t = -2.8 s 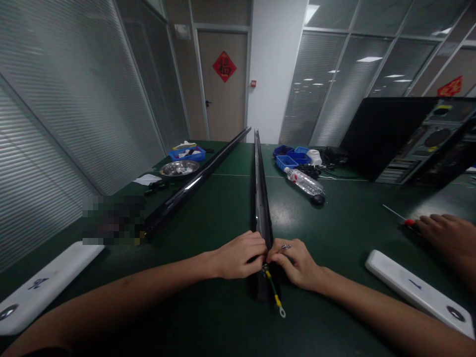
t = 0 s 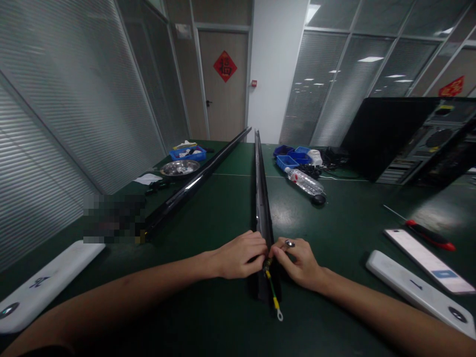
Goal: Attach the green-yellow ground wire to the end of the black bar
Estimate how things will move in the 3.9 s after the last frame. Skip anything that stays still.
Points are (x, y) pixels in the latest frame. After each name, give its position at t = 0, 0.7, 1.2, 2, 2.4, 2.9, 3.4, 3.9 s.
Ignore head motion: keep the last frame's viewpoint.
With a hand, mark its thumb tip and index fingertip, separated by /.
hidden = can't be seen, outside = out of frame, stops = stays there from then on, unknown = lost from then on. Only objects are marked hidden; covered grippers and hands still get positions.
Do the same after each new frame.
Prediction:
right hand: (274, 250)/(273, 261) (272, 251)/(274, 263) (272, 252)/(271, 263) (275, 252)/(269, 264) (275, 252)/(269, 264) (273, 251)/(270, 264) (271, 254)/(263, 258) (276, 252)/(273, 265)

